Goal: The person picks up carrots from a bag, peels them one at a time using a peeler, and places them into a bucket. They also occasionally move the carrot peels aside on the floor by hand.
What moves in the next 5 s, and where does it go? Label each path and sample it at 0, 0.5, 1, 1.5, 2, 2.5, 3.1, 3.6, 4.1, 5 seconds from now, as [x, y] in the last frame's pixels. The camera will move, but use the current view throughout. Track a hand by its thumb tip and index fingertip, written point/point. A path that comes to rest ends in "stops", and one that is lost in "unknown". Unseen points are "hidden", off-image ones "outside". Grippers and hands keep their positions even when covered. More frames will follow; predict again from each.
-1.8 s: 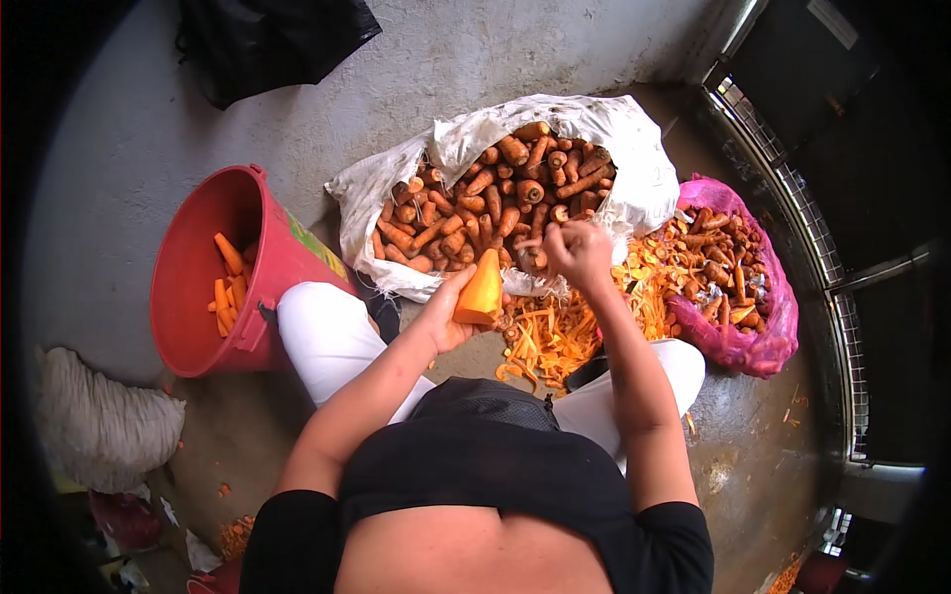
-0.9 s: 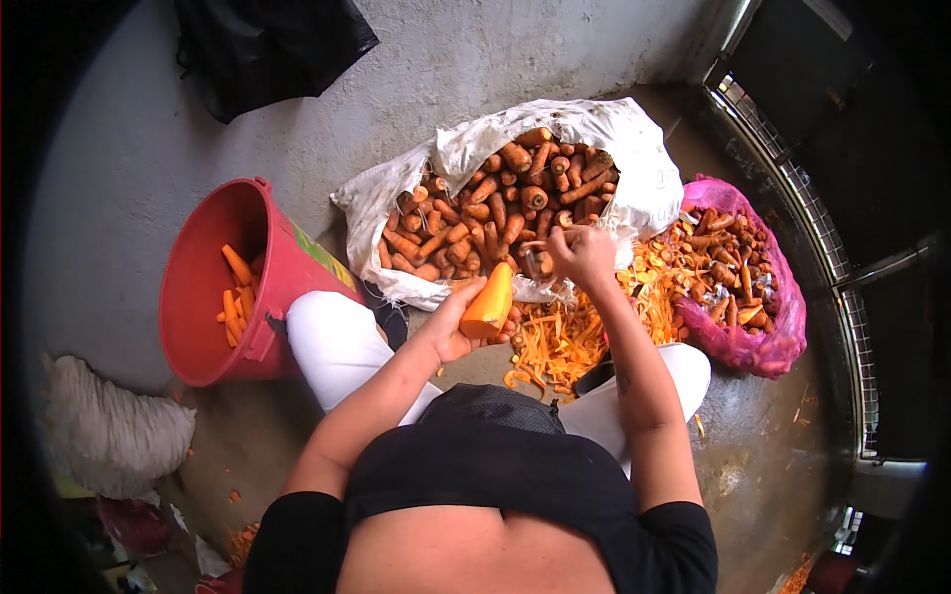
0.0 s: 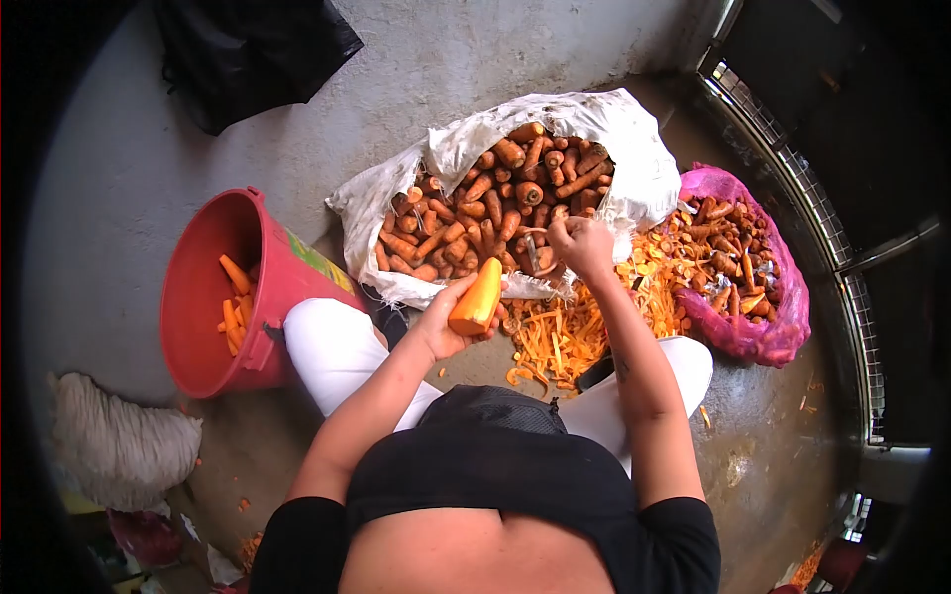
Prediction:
thick peeled carrot: [477, 298] [486, 302] [489, 300] [488, 307] [496, 318] [487, 295] [497, 272] [490, 256] [510, 242] [520, 294]
pale pink Y-shaped peeler: [541, 248] [516, 297] [536, 254] [519, 308] [587, 232] [617, 286] hidden hidden hidden hidden
red-handled knife: [627, 307] [627, 307] [627, 307] [627, 307] [627, 307] [627, 307] [653, 256] [653, 275] [685, 275] [640, 326]
left hand: [473, 273]/[503, 285] [484, 273]/[506, 287] [488, 271]/[511, 286] [482, 278]/[502, 288] [493, 287]/[512, 296] [483, 269]/[492, 272] [481, 246]/[490, 262] [463, 243]/[480, 257] [476, 237]/[496, 235] [520, 325]/[515, 285]
right hand: [559, 218]/[559, 246] [519, 256]/[531, 276] [550, 226]/[546, 248] [519, 263]/[533, 279] [605, 224]/[612, 243] [606, 290]/[614, 297] [618, 306]/[632, 307] [618, 310]/[631, 308] [631, 298]/[640, 304] [545, 263]/[532, 272]

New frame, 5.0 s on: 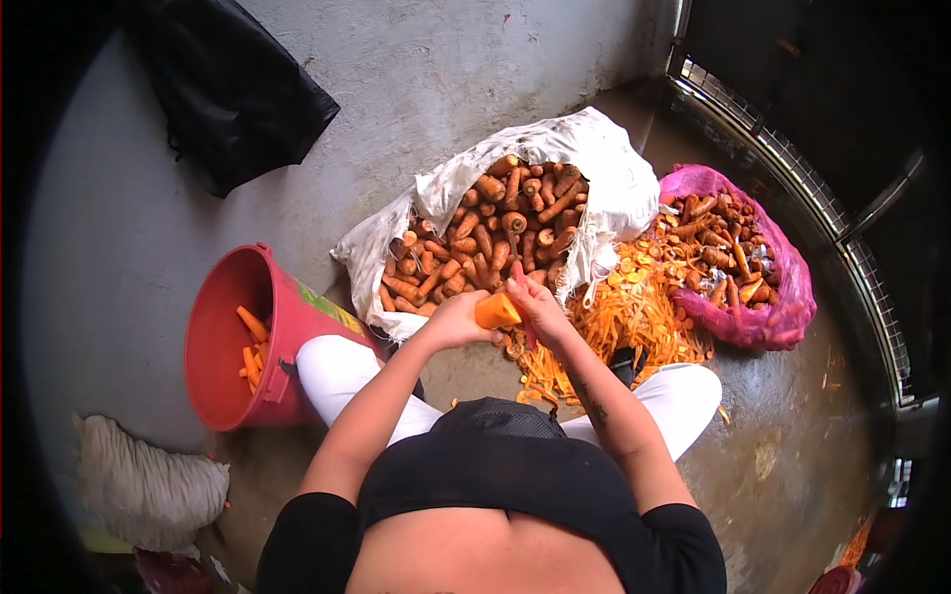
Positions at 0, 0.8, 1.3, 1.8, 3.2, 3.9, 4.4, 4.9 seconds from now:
thick peeled carrot: [496, 310] [481, 280] [482, 283] [481, 284] [485, 288] [482, 293] [472, 298] [476, 316]
red-handled knife: [523, 293] [503, 299] [515, 295] [518, 288] [523, 282] [572, 280] [519, 299] [556, 272]
left hand: [499, 337]/[492, 303] [465, 294]/[466, 267] [471, 296]/[469, 272] [479, 298]/[470, 275] [492, 299]/[479, 281] [489, 310]/[481, 288] [488, 316]/[479, 292] [491, 337]/[490, 309]
right hand: [511, 278]/[504, 288] [507, 305]/[509, 313] [507, 306]/[509, 313] [507, 308]/[510, 311] [516, 307]/[522, 308] [563, 290]/[566, 296] [509, 326]/[524, 319] [531, 296]/[546, 305]

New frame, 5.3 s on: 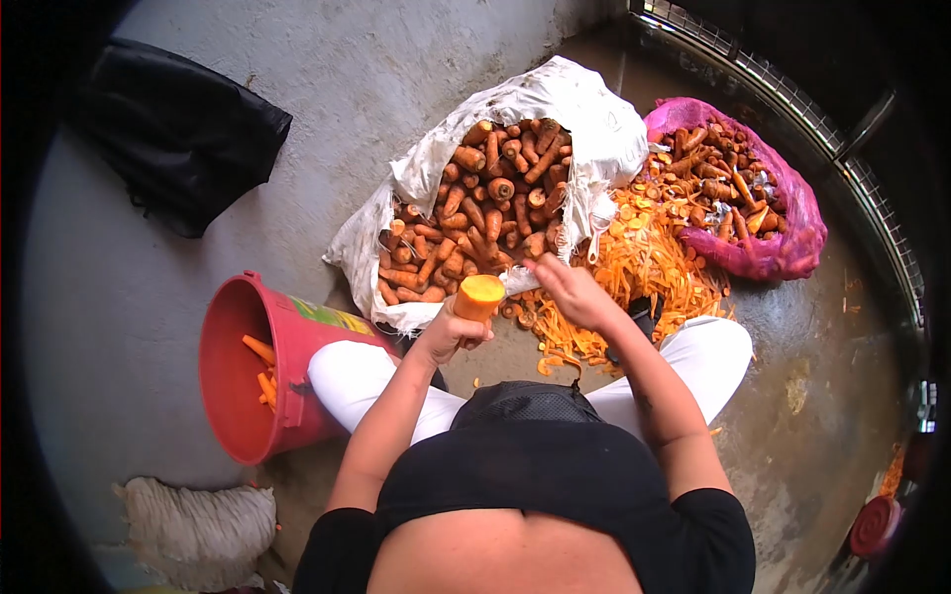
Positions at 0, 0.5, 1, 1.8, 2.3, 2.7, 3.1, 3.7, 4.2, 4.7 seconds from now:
thick peeled carrot: [477, 300] [476, 299] [447, 290] [231, 354] hidden hidden hidden hidden hidden hidden
large carrot: hidden hidden [530, 248] [530, 248] [530, 248] [530, 248] [530, 248] [498, 217] [442, 227] [465, 231]
red-handled knife: [530, 267] [518, 283] [585, 251] [566, 275] [543, 250] [521, 223] [533, 227] [498, 207] [475, 198] [452, 207]
left hand: [486, 334]/[493, 312] [481, 335]/[489, 316] [415, 268]/[471, 277] [208, 340]/[206, 346] [405, 277]/[405, 242] [407, 265]/[401, 246] [417, 266]/[412, 250] [447, 227]/[448, 234] [437, 214]/[454, 224] [470, 238]/[456, 226]
right hand: [537, 269]/[536, 275] [527, 286]/[535, 284] [588, 252]/[585, 280] [566, 283]/[576, 284] [548, 270]/[552, 270] [539, 241]/[550, 224] [552, 246]/[560, 225] [504, 230]/[516, 215] [513, 201]/[504, 212] [487, 227]/[494, 239]

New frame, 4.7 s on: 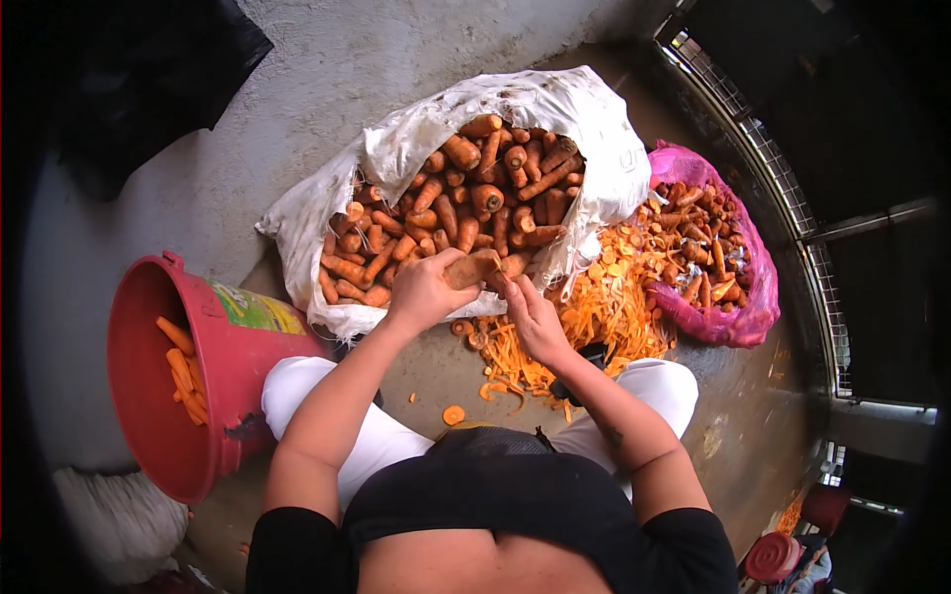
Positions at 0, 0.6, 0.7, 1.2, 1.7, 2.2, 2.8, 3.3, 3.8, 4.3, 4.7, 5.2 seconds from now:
large carrot: [468, 270] [470, 278] [470, 271] [447, 270] [453, 282] [470, 271] [460, 261] [465, 266] [477, 301] [476, 322] [483, 342] [468, 306]
pale pink Y-shaped peeler: hidden hidden hidden hidden [577, 262] [577, 266] [559, 208] [537, 261] [514, 324] [509, 333] [521, 309] [526, 271]
red-handled knife: [505, 281] [512, 289] [524, 319] [601, 287] [594, 290] [611, 301] stops
left hand: [481, 290]/[461, 264] [487, 295]/[473, 273] [494, 287]/[481, 268] [451, 238]/[462, 252] [458, 249]/[459, 262] [473, 239]/[484, 255] [455, 230]/[479, 245] [460, 237]/[489, 250] [478, 273]/[502, 288] [484, 285]/[504, 295] [489, 303]/[512, 324] [491, 298]/[478, 279]
right hand: [510, 286]/[508, 295] [506, 294]/[504, 302] [512, 315]/[518, 324] [587, 291]/[598, 292] [560, 284]/[573, 283] [559, 296]/[560, 289] [567, 246]/[558, 226] [556, 228]/[544, 267] [521, 285]/[536, 301] [517, 289]/[528, 306] [533, 270]/[543, 289] [544, 235]/[538, 263]

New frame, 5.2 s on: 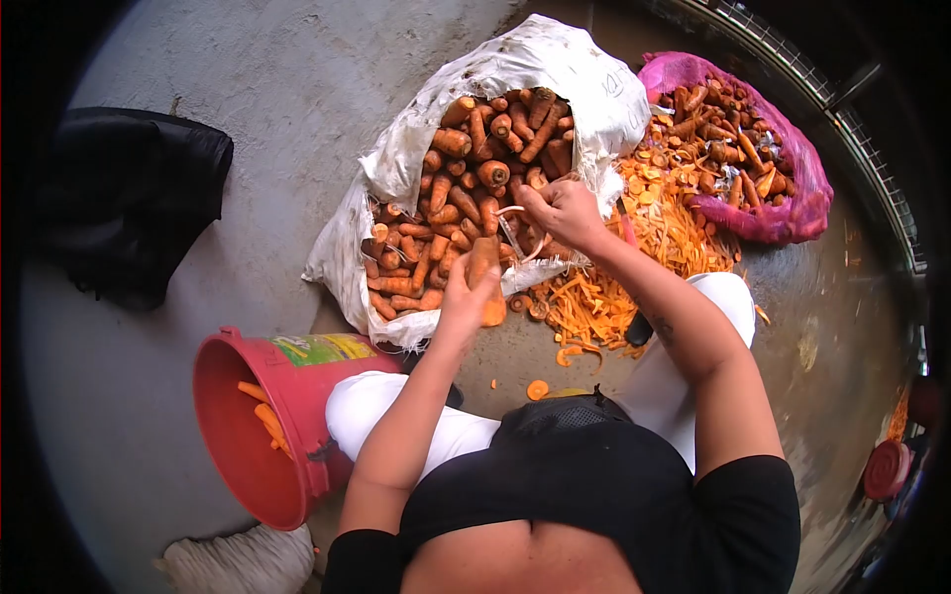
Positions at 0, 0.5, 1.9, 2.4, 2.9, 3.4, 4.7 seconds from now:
large carrot: [486, 281] [483, 272] [489, 279] [495, 288] [498, 283] [507, 293] [511, 293]
pale pink Y-shaped peeler: [522, 229] [518, 256] [523, 259] [514, 291] [516, 289] [538, 225] [549, 214]
left hand: [496, 266]/[484, 253] [469, 247]/[491, 249] [471, 253]/[499, 260] [483, 261]/[506, 262] [484, 261]/[510, 264] [494, 270]/[528, 276] [495, 268]/[526, 273]
right hand: [522, 188]/[533, 217] [511, 222]/[526, 236] [520, 215]/[534, 233] [511, 248]/[534, 261] [512, 245]/[533, 259] [545, 191]/[558, 210] [557, 185]/[573, 205]

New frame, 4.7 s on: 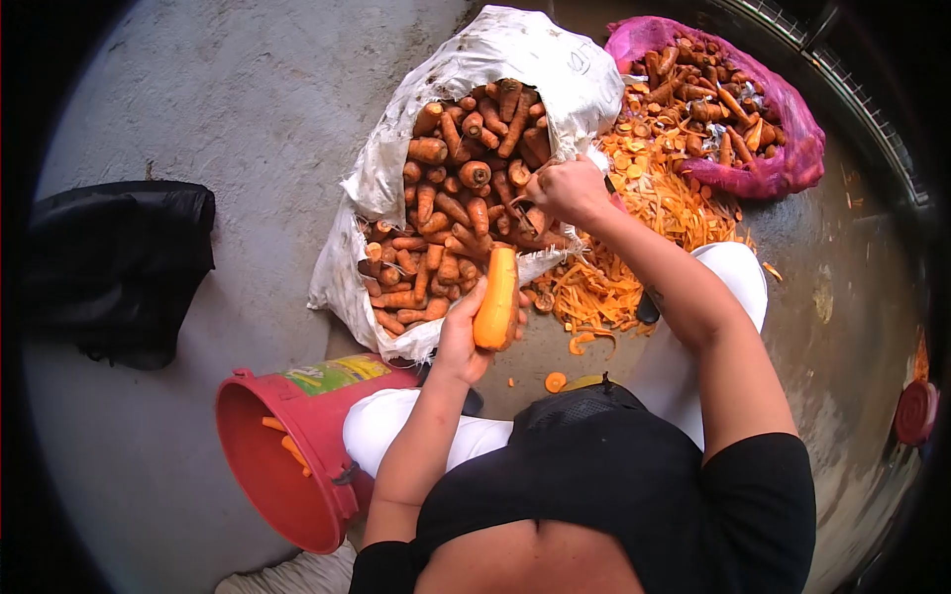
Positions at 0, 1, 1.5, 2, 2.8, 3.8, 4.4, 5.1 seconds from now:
large carrot: [498, 300] [503, 305] [484, 296] [498, 302] [489, 295] [489, 289] [483, 286] [499, 294]
pale pink Y-shaped peeler: [529, 209] [525, 218] [497, 305] [519, 225] [500, 303] [501, 300] [506, 240] [539, 189]
left hand: [477, 277]/[510, 277] [483, 283]/[517, 288] [465, 270]/[493, 270] [480, 282]/[512, 287] [468, 268]/[494, 266] [470, 261]/[497, 259] [462, 267]/[494, 268] [476, 271]/[512, 275]
right hand: [531, 179]/[552, 196] [526, 187]/[549, 203] [484, 263]/[514, 269] [517, 194]/[537, 208] [487, 261]/[516, 267] [487, 258]/[511, 264] [500, 203]/[516, 222] [544, 163]/[563, 183]

